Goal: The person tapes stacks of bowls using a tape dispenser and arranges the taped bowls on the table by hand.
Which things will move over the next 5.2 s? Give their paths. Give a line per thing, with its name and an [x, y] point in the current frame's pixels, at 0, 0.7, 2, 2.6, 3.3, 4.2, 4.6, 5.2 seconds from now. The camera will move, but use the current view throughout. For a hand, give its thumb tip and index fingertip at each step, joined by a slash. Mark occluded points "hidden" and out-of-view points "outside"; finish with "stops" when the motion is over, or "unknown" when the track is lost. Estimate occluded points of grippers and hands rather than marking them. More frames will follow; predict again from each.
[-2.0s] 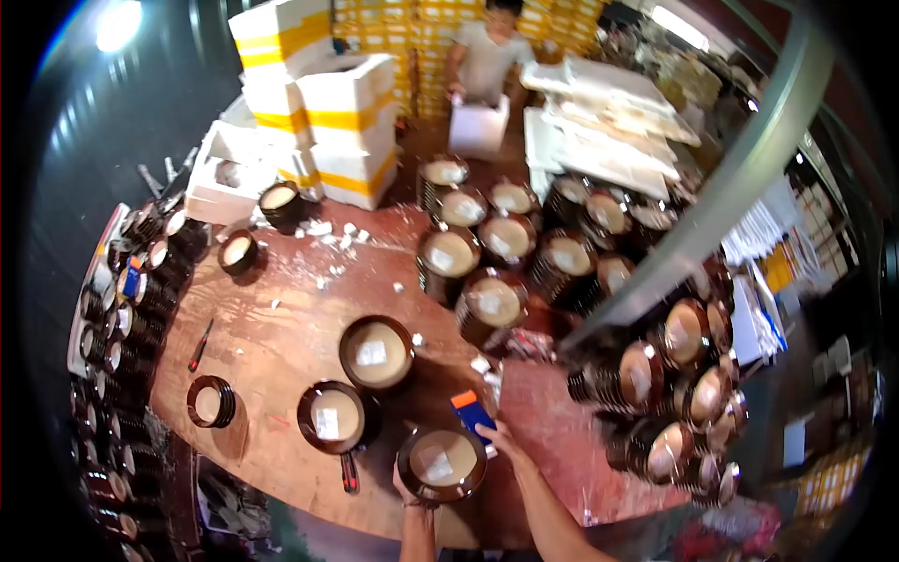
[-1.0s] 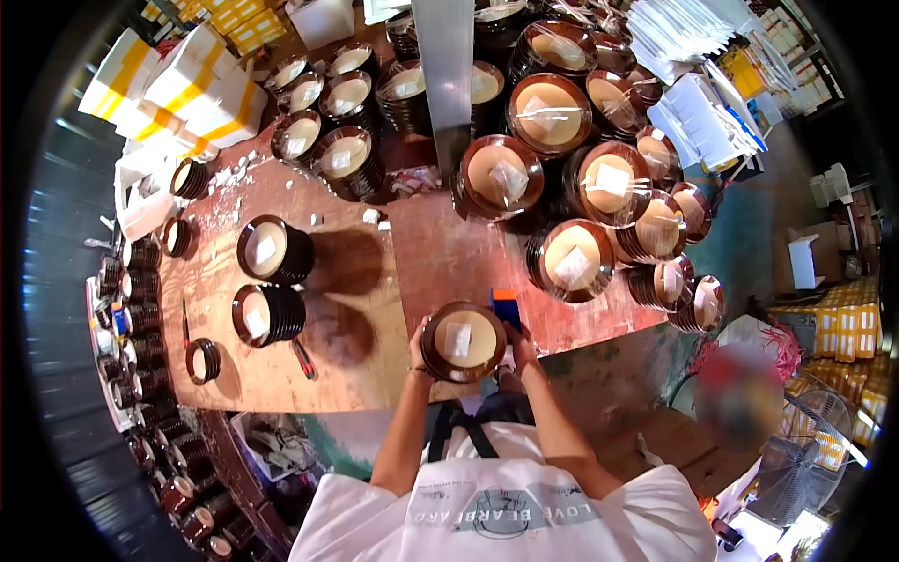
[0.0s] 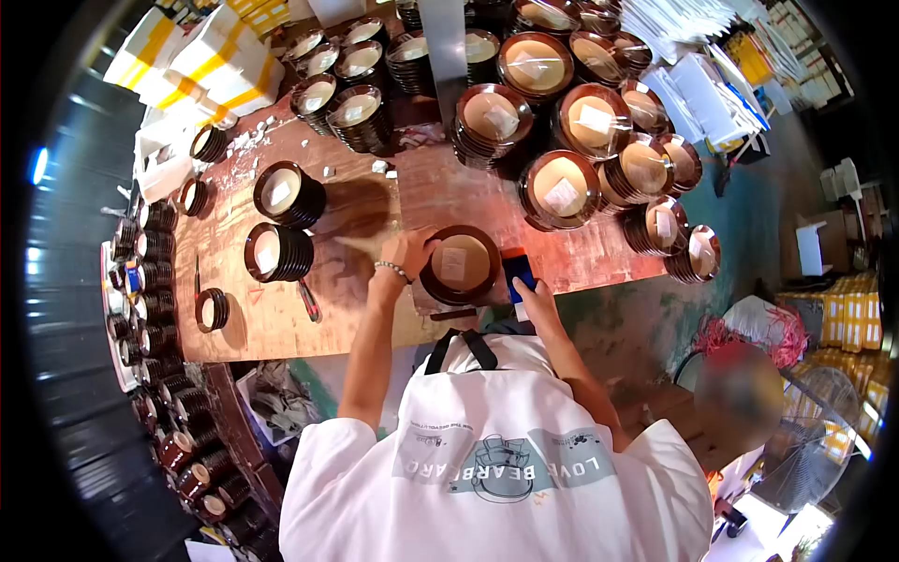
stack of brown bowls with a white label: [459, 264] [453, 269] [441, 275] [463, 271] stops
blue and orange tape dispenser: [518, 275] [545, 303] [545, 286] [526, 317] [541, 282] [515, 296] [517, 293] [501, 290]
left hand: [436, 238]/[436, 224] [421, 248]/[418, 239] [409, 256]/[420, 242] [482, 242]/[490, 233] [407, 230]/[413, 224] [402, 266]/[422, 243] [408, 265]/[423, 241] [411, 270]/[421, 247]
right hand: [516, 275]/[524, 283] [544, 301]/[550, 309] [533, 301]/[544, 285] [501, 319]/[506, 319] [521, 281]/[530, 273] [506, 279]/[505, 253] [505, 278]/[502, 257] [494, 284]/[500, 264]

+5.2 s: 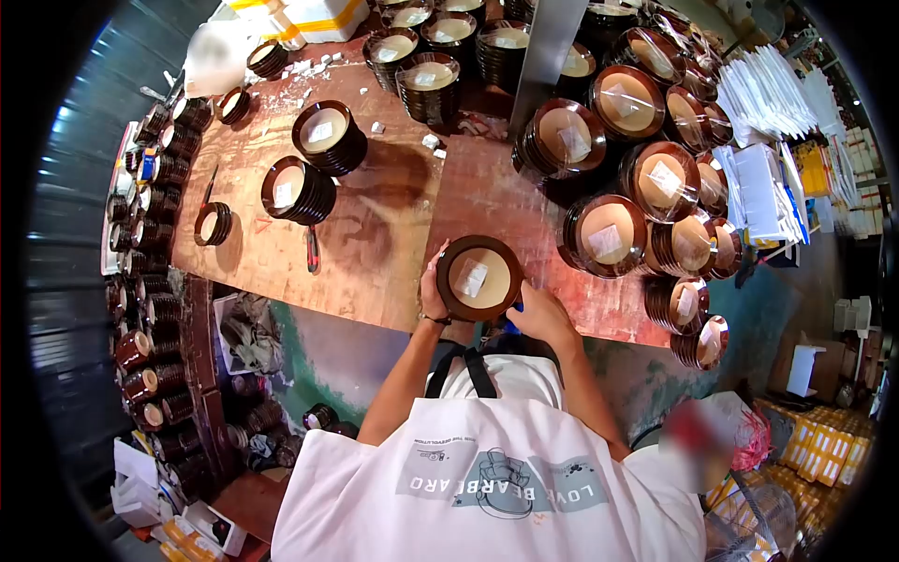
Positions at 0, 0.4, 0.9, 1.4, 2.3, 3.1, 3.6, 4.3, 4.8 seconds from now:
blue and orange tape dispenser: [514, 313] [516, 317] [523, 316] [530, 315] hidden [557, 331] [544, 337] [410, 356] [457, 370]
left hand: [431, 260]/[448, 240] [432, 260]/[447, 239] [436, 259]/[449, 251] [412, 246]/[420, 235] [454, 252]/[458, 233] [712, 531]/[722, 513] [527, 372]/[534, 361] [371, 317]/[406, 315] [430, 336]/[447, 327]
right hand: [510, 305]/[522, 287] [512, 304]/[520, 288] [494, 311]/[505, 303] [522, 310]/[544, 297] [514, 304]/[525, 291] [559, 318]/[563, 310] [558, 332]/[542, 323] [405, 375]/[428, 356] [458, 386]/[483, 367]

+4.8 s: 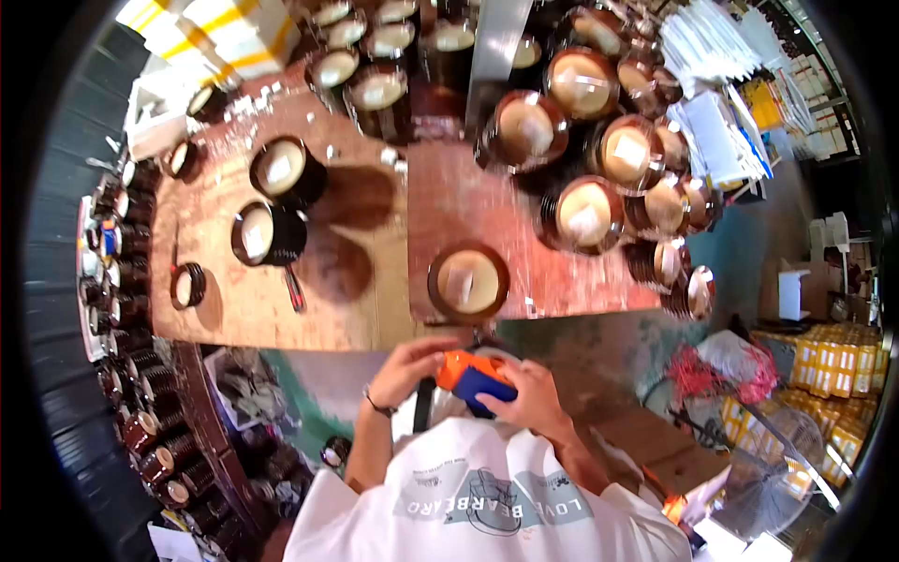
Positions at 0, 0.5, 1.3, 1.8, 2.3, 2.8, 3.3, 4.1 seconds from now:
blue and orange tape dispenser: [476, 379] [529, 358] [514, 363] [492, 345] [490, 355] [543, 316] [487, 322] [386, 268]
left hand: [442, 354]/[455, 340] [488, 355]/[501, 343] [470, 356]/[477, 349] [425, 318]/[434, 324] [426, 305]/[421, 310] [346, 267]/[357, 273] [363, 274]/[366, 272] [413, 262]/[415, 261]
right hand: [481, 394]/[499, 370] [542, 373]/[547, 347] [525, 378]/[517, 340] [517, 359]/[508, 330] [520, 375]/[493, 325] [551, 337]/[559, 307] [493, 340]/[508, 319] [372, 267]/[419, 267]

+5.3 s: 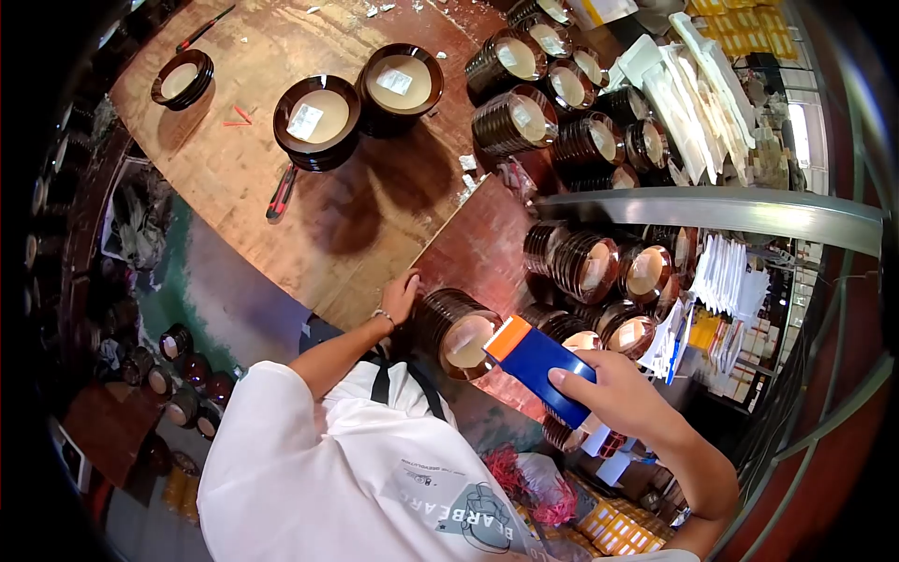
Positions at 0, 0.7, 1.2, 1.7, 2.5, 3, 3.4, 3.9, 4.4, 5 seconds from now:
blue and orange tape dispenser: [541, 368] [564, 378] [581, 407] [580, 432] [538, 439] [498, 393] [487, 369] [485, 359] [497, 389] [490, 388]
left hand: [417, 276]/[416, 267] [454, 358]/[453, 347] [464, 380]/[478, 360] [463, 376]/[477, 354] [467, 373]/[485, 355] [468, 373]/[486, 356] unknown
right hand: [556, 373]/[565, 384] [578, 362]/[570, 388] [592, 403]/[579, 417] [592, 442]/[581, 434] [544, 447]/[541, 433] [502, 401]/[501, 404] [488, 378]/[490, 379] [488, 360]/[483, 353] [503, 390]/[498, 394] [502, 389]/[486, 397]

